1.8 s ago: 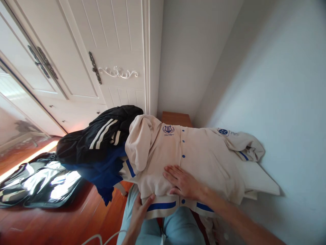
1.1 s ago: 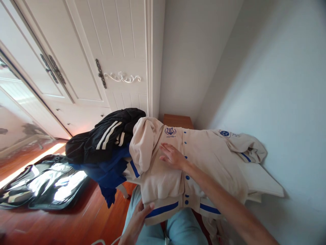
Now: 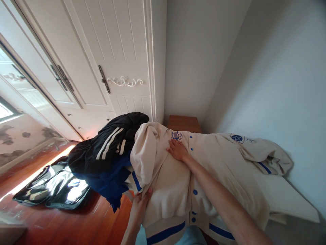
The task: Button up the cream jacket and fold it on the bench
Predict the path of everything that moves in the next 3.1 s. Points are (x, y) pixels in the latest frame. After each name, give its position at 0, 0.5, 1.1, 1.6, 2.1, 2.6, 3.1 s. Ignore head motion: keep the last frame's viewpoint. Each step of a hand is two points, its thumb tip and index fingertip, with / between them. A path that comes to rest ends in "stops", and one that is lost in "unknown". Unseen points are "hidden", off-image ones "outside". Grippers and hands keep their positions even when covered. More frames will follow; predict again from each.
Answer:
left hand: (150, 188)/(152, 191) (149, 182)/(142, 200) (164, 152)/(162, 146) (165, 147)/(159, 148) (174, 140)/(171, 134) (175, 133)/(171, 132) (220, 167)/(216, 155)
right hand: (167, 149)/(170, 141) (162, 147)/(162, 140) (172, 152)/(173, 143) (172, 152)/(173, 145) (177, 141)/(177, 134) (196, 133)/(195, 127) (269, 154)/(278, 150)

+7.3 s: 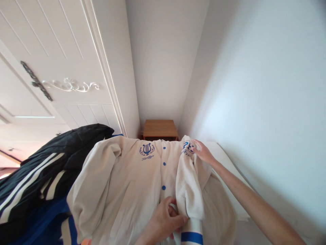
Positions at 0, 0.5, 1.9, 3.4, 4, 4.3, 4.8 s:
left hand: (187, 215)/(179, 207) (182, 237)/(178, 203) unknown
right hand: (193, 147)/(193, 139) (207, 182)/(195, 176) (176, 157)/(170, 153) (175, 141)/(175, 143) (183, 139)/(182, 136) (185, 138)/(184, 136) (178, 143)/(175, 141)

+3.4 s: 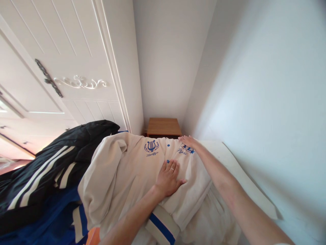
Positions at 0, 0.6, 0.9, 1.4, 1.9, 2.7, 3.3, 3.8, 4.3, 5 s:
cream jacket with blue trim: (164, 191) (165, 188) (166, 187) (167, 186) (166, 191) (164, 195) (165, 195) (164, 197) (162, 197) (164, 193)
left hand: (186, 180)/(179, 164) (180, 149)/(178, 151) (179, 155)/(176, 156) (178, 160)/(174, 160) (163, 193)/(159, 201) (158, 196)/(154, 205) (161, 184)/(159, 189) (161, 187)/(160, 191) (160, 228)/(159, 210) outside
right hand: (179, 139)/(179, 141) (187, 137)/(186, 135) (189, 136)/(188, 135) (182, 140)/(179, 139) (179, 165)/(176, 160) (192, 217)/(197, 227) (187, 211)/(197, 229) (190, 232)/outside (175, 172)/(174, 161) (184, 150)/(188, 144)

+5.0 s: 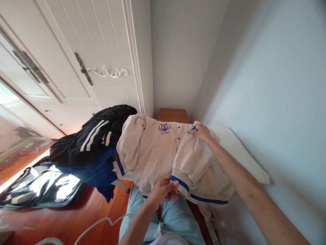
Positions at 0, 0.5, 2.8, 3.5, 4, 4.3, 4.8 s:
left hand: (180, 183)/(179, 185) (179, 189)/(180, 194) (142, 131)/(139, 126) (141, 129)/(143, 130) (148, 125)/(146, 127) (150, 129)/(149, 130) (146, 130)/(146, 132)
right hand: (193, 131)/(196, 126) (202, 131)/(203, 130) unknown

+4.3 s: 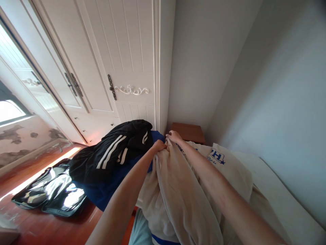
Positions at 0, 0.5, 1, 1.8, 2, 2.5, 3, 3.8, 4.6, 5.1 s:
cream jacket with blue trim: (195, 189) (194, 180) (194, 175) (198, 177) (198, 179) (198, 180) (196, 181) (199, 194) stops
left hand: (166, 147)/(164, 149) (161, 147)/(161, 150) (165, 142)/(163, 145) (161, 140)/(160, 146) (165, 140)/(161, 142) (159, 138)/(159, 141) (163, 150)/(158, 152) (149, 197)/(146, 191) (159, 240)/(160, 232) outside/(158, 241)

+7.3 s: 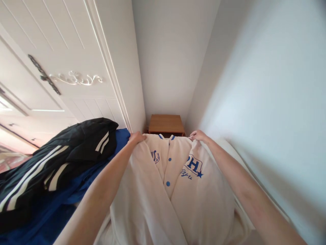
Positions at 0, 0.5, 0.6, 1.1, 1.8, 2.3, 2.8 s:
right hand: (190, 139)/(191, 137) (195, 137)/(193, 134) (193, 136)/(191, 134) (172, 135)/(176, 135) (174, 130)/(177, 131) (165, 129)/(163, 127) (143, 135)/(144, 136)

